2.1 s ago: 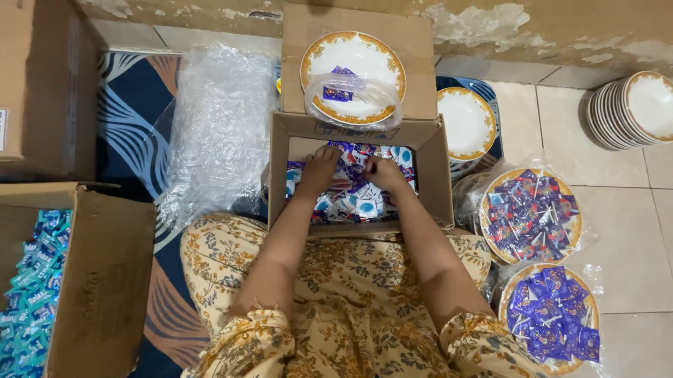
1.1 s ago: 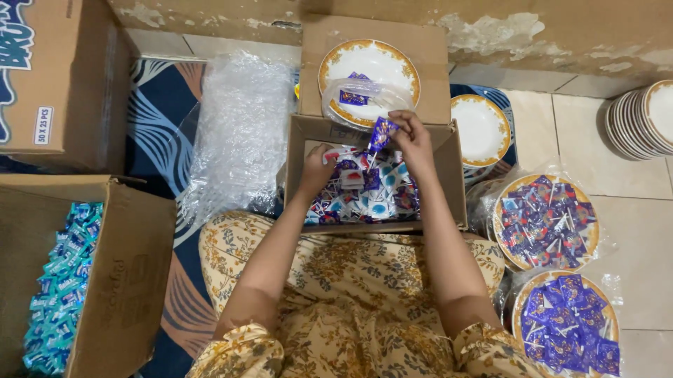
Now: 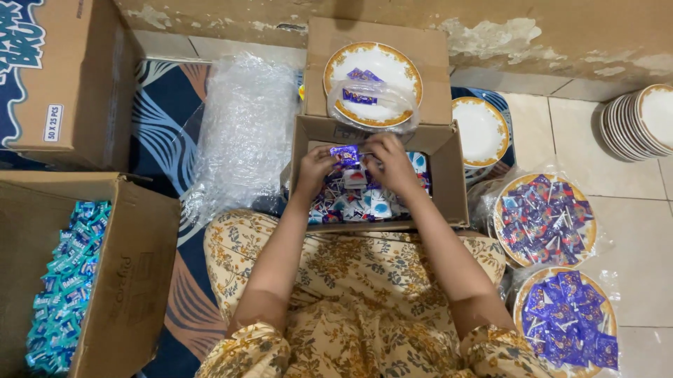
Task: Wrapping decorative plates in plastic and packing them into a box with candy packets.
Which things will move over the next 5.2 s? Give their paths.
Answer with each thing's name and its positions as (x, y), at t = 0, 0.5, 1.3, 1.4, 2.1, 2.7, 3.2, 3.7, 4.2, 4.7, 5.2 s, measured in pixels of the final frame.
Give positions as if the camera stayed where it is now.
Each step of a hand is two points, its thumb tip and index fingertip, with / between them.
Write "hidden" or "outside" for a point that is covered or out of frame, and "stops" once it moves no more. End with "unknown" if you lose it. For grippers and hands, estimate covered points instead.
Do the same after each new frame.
purple lollipop packet: (345, 156) (368, 113) (369, 104) (369, 104) hidden hidden hidden hidden hidden hidden hidden
purple lollipop packet: hidden hidden (349, 166) (347, 166) (367, 108) (358, 102) (358, 100) hidden hidden hidden hidden
purple lollipop packet: hidden hidden hidden hidden hidden (347, 149) (370, 150) (361, 105) stops
left hand: (341, 159)/(334, 146) (330, 149)/(332, 149) (342, 186)/(341, 176) (340, 186)/(338, 175) (342, 190)/(337, 180) (341, 174)/(338, 155) (349, 171)/(356, 161) (331, 174)/(332, 170) (333, 185)/(330, 169) (343, 180)/(331, 159) (331, 173)/(331, 154)
right hand: (367, 159)/(362, 150) (393, 127)/(382, 117) (364, 187)/(364, 181) (367, 184)/(366, 178) (379, 126)/(370, 118) (362, 118)/(362, 113) (365, 154)/(381, 140) (369, 107)/(365, 101) (359, 130)/(357, 120) (390, 171)/(386, 160) (377, 171)/(387, 164)

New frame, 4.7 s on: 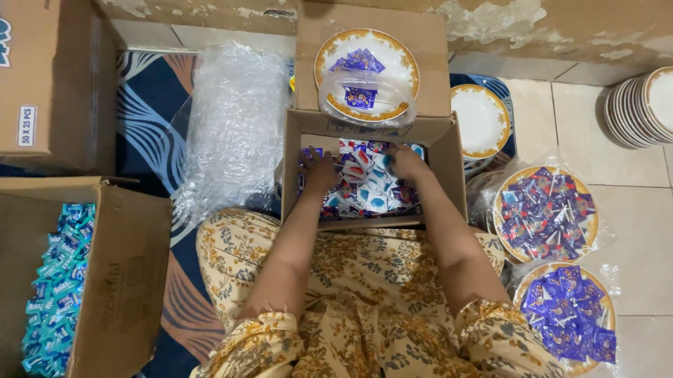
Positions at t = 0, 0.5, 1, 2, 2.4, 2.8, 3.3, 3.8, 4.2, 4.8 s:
purple lollipop packet: hidden (327, 147) (332, 149) (326, 154) (327, 160) (327, 160) (337, 154) (354, 122) (364, 99) (364, 99)
purple lollipop packet: hidden hidden hidden hidden (370, 138) (357, 107) (355, 104) (355, 104) hidden hidden
left hand: (340, 175)/(327, 153) (327, 169)/(327, 149) (336, 166)/(334, 154) (323, 157)/(318, 141) (321, 164)/(318, 149) (321, 165)/(315, 150) (323, 156)/(321, 147) (329, 154)/(333, 146) (351, 194)/(359, 182) (348, 183)/(346, 181)
right hand: (388, 165)/(384, 153) (375, 165)/(385, 158) (357, 173)/(357, 162) (376, 167)/(374, 163) (372, 147)/(377, 141) (356, 126)/(357, 119) (353, 148)/(352, 146) (378, 134)/(368, 131) (387, 156)/(383, 153) (368, 180)/(366, 169)

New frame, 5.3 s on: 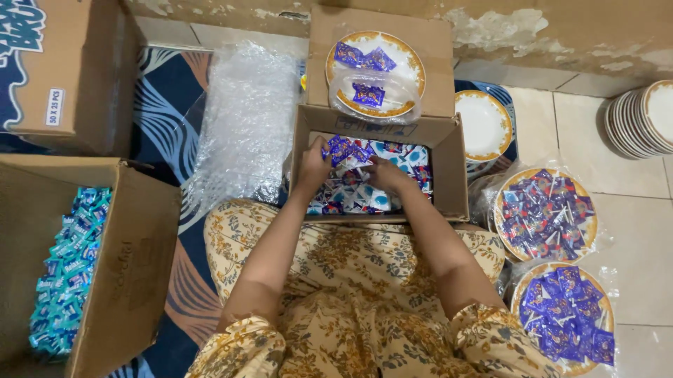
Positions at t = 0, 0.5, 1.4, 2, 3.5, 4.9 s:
purple lollipop packet: (361, 153) (356, 143) (365, 92) (367, 93) hidden hidden
purple lollipop packet: (339, 146) (336, 148) (329, 142) (370, 132) (362, 90) hidden
purple lollipop packet: (336, 153) (340, 154) (339, 149) (337, 139) (376, 93) (369, 95)
left hand: (330, 156)/(329, 150) (331, 157)/(331, 152) (327, 155)/(322, 143) (334, 150)/(330, 144) (334, 153)/(337, 150) (351, 182)/(365, 165)
right hand: (368, 181)/(365, 170) (366, 165)/(364, 158) (355, 104)/(358, 94) (370, 140)/(386, 125) (381, 102)/(381, 80) (376, 165)/(374, 162)

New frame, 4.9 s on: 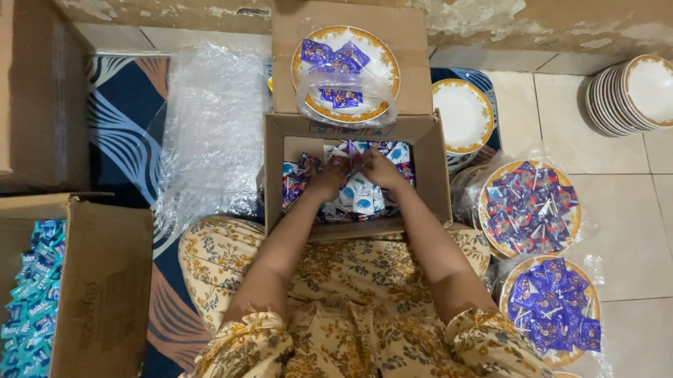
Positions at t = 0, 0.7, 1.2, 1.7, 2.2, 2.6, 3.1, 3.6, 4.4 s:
purple lollipop packet: hidden (349, 157) (335, 151) (318, 152) (324, 148) (344, 103) (336, 99) stops
left hand: (336, 187)/(348, 168) (347, 181)/(346, 173) (332, 156)/(332, 150) (311, 154)/(309, 154) (319, 155)/(312, 155) (303, 146)/(309, 144) (339, 175)/(351, 169) (342, 190)/(336, 175) (303, 153)/(306, 148)
right hand: (360, 169)/(358, 165) (380, 154)/(386, 135) (380, 150)/(382, 138) (358, 120)/(344, 103) (338, 167)/(334, 164) (358, 122)/(352, 118) (384, 149)/(380, 149) (378, 182)/(380, 176) (343, 178)/(340, 165)

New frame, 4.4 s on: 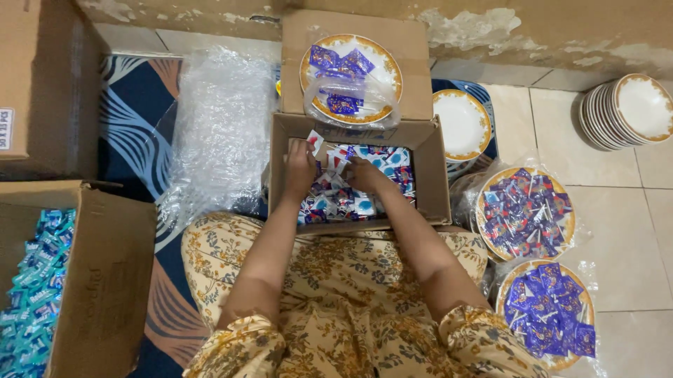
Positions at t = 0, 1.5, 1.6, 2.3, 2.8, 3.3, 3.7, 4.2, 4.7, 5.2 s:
purple lollipop packet: hidden hidden hidden hidden hidden hidden hidden hidden (361, 132) (357, 99)
left hand: (310, 155)/(312, 151) (317, 161)/(319, 156) (318, 157)/(322, 152) (376, 119)/(378, 107) (386, 106)/(376, 111) (337, 154)/(339, 149) (335, 172)/(341, 164) (341, 172)/(339, 155) (361, 143)/(365, 138) (345, 105)/(349, 101)
right hand: (347, 182)/(344, 169) (355, 120)/(361, 109) (353, 128)/(359, 111) (366, 176)/(365, 170) (373, 174)/(371, 169) (366, 184)/(367, 177) (368, 184)/(367, 179) (368, 185)/(367, 177) (367, 183)/(365, 176) (376, 193)/(367, 183)

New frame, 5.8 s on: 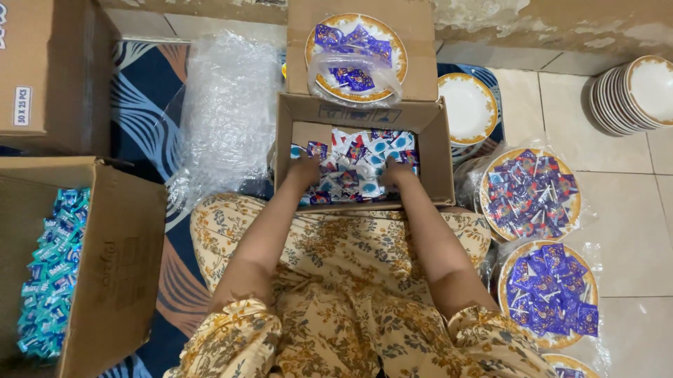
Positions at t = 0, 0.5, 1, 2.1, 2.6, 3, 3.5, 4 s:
left hand: (318, 173)/(316, 156) (327, 197)/(328, 161) (319, 152)/(321, 139) (326, 149)/(325, 128) (319, 150)/(314, 117) (329, 176)/(337, 164) (316, 166)/(316, 149) (322, 174)/(334, 163)
right hand: (377, 184)/(389, 157) (365, 197)/(365, 161) (392, 152)/(397, 130) (372, 158)/(370, 132) (376, 160)/(370, 145) (365, 181)/(355, 174) (381, 176)/(381, 157) (376, 172)/(375, 154)

